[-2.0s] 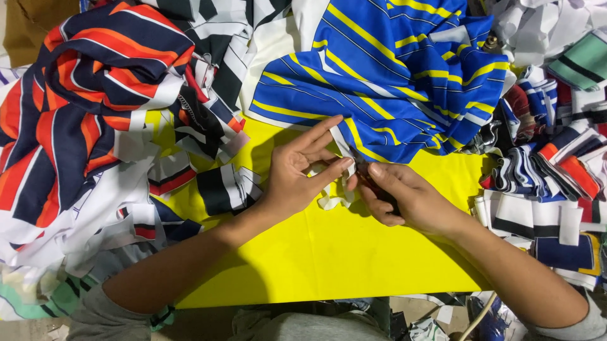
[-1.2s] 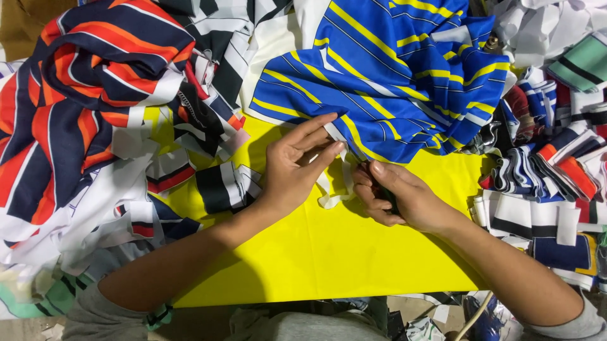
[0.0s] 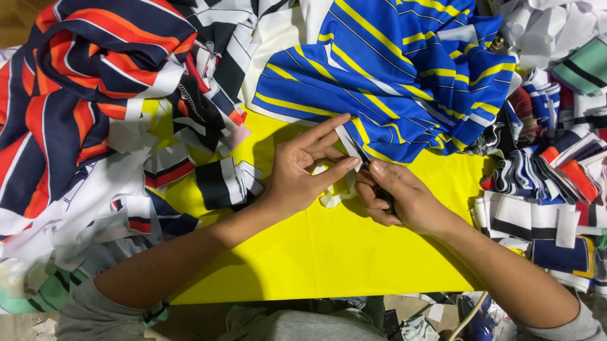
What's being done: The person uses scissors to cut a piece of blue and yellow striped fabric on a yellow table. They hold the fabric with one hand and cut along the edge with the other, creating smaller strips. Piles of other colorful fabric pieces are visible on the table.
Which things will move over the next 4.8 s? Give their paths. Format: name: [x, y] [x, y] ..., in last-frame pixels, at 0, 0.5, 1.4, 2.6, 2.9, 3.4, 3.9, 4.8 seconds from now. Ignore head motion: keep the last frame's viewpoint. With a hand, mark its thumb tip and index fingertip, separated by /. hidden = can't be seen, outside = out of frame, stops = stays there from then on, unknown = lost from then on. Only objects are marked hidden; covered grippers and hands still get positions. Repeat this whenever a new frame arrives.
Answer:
left hand: [356, 167]/[348, 116] [357, 167]/[347, 111] [358, 168]/[348, 109] [361, 175]/[353, 118] [361, 174]/[354, 116] [363, 176]/[357, 119] [358, 176]/[352, 115] [346, 148]/[350, 119]

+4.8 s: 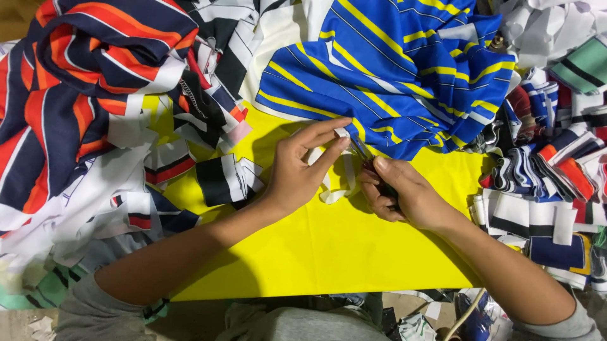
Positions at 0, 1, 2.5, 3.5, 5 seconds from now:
small dark scissors: [371, 165] [391, 148] [428, 135] [371, 167] [367, 165]
left hand: [348, 145]/[352, 117] [349, 159]/[341, 98] [351, 159]/[346, 119] [359, 169]/[358, 120] [359, 171]/[356, 117]
right hand: [381, 153]/[381, 207] [402, 144]/[381, 172] [443, 138]/[410, 158] [383, 164]/[374, 200] [377, 159]/[366, 204]

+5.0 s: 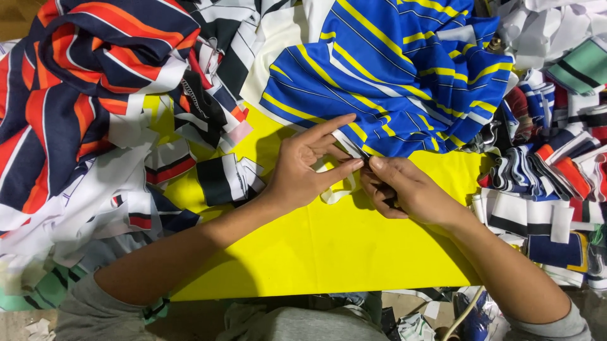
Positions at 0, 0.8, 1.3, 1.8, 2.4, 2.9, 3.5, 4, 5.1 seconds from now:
small dark scissors: [368, 164] [369, 165] [369, 164] [371, 163] [374, 164] [375, 166] [374, 167] [373, 167] [401, 157]
left hand: [360, 169]/[357, 116] [362, 175]/[360, 122] [362, 177]/[361, 121] [363, 177]/[365, 122] [363, 181]/[365, 124] [364, 183]/[367, 126] [362, 184]/[365, 124] [362, 186]/[368, 125] [358, 167]/[354, 104]
right hand: [378, 158]/[367, 202] [378, 158]/[372, 205] [376, 158]/[369, 205] [379, 157]/[369, 204] [382, 155]/[381, 204] [383, 155]/[383, 203] [382, 156]/[381, 204] [382, 157]/[380, 204] [415, 146]/[392, 181]

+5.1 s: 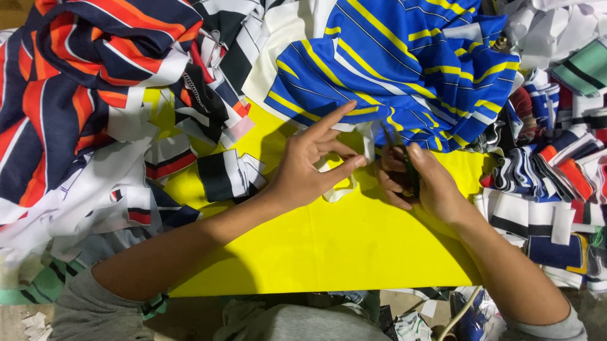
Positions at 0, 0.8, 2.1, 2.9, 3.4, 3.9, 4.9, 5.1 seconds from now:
blue and yellow striped fabric: [399, 76] [402, 76] [405, 76] [405, 77] [419, 52] [414, 66] [423, 68] [423, 69]
small dark scissors: [404, 156] [425, 148] [416, 143] [445, 146] [461, 101] [398, 125] [397, 130] [402, 133]
left hand: [361, 166]/[358, 102] [349, 142]/[350, 109] [360, 156]/[357, 124] [354, 87]/[359, 62] [345, 58]/[328, 12] [346, 170]/[352, 138] [340, 170]/[349, 168] [342, 174]/[341, 173]
right hand: [419, 145]/[394, 180] [376, 162]/[412, 170] [376, 150]/[405, 165] [390, 142]/[402, 161] [448, 95]/[456, 116] [384, 120]/[386, 129] [383, 129]/[395, 132] [387, 133]/[401, 134]

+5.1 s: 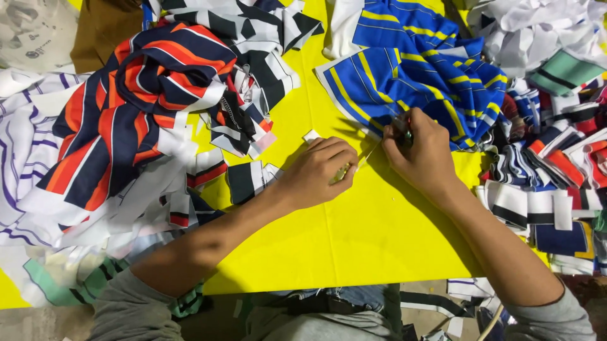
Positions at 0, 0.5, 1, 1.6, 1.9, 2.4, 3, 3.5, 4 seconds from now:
blue and yellow striped fabric: [415, 76] [413, 78] [414, 77] [417, 79] [415, 86] [416, 111] [412, 118] stops
small dark scissors: [404, 132] [402, 149] [389, 152] [406, 149] [399, 169] [374, 188] [358, 184] [361, 178] [367, 176]
left hand: [354, 169]/[353, 168] [349, 151]/[356, 146] [348, 145]/[360, 127] [361, 144]/[363, 134] [356, 151]/[359, 127] [353, 157]/[356, 133] [339, 152]/[344, 135] [350, 171]/[356, 136] [356, 179]/[361, 140]
right hand: [391, 132]/[404, 132] [379, 153]/[402, 149] [366, 162]/[385, 162] [362, 157]/[394, 166] [363, 171]/[383, 190] [380, 186]/[362, 219] [364, 185]/[359, 220] [367, 182]/[362, 215] [372, 176]/[368, 209]

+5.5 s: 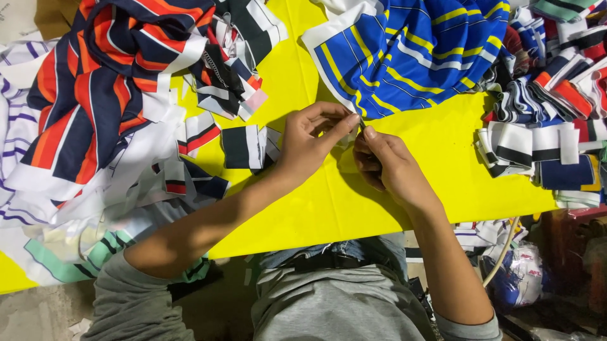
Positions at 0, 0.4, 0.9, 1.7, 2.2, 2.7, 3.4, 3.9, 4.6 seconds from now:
left hand: [358, 121]/[352, 115] [353, 121]/[350, 119] [357, 127]/[355, 125] [357, 127]/[353, 119] [356, 130]/[356, 126] [356, 132]/[355, 128] [356, 132]/[356, 130] [358, 135]/[357, 133] [350, 127]/[351, 125]
right hand: [364, 126]/[367, 161] [370, 125]/[369, 158] [371, 124]/[365, 160] [370, 125]/[362, 163] [370, 128]/[361, 166] stops

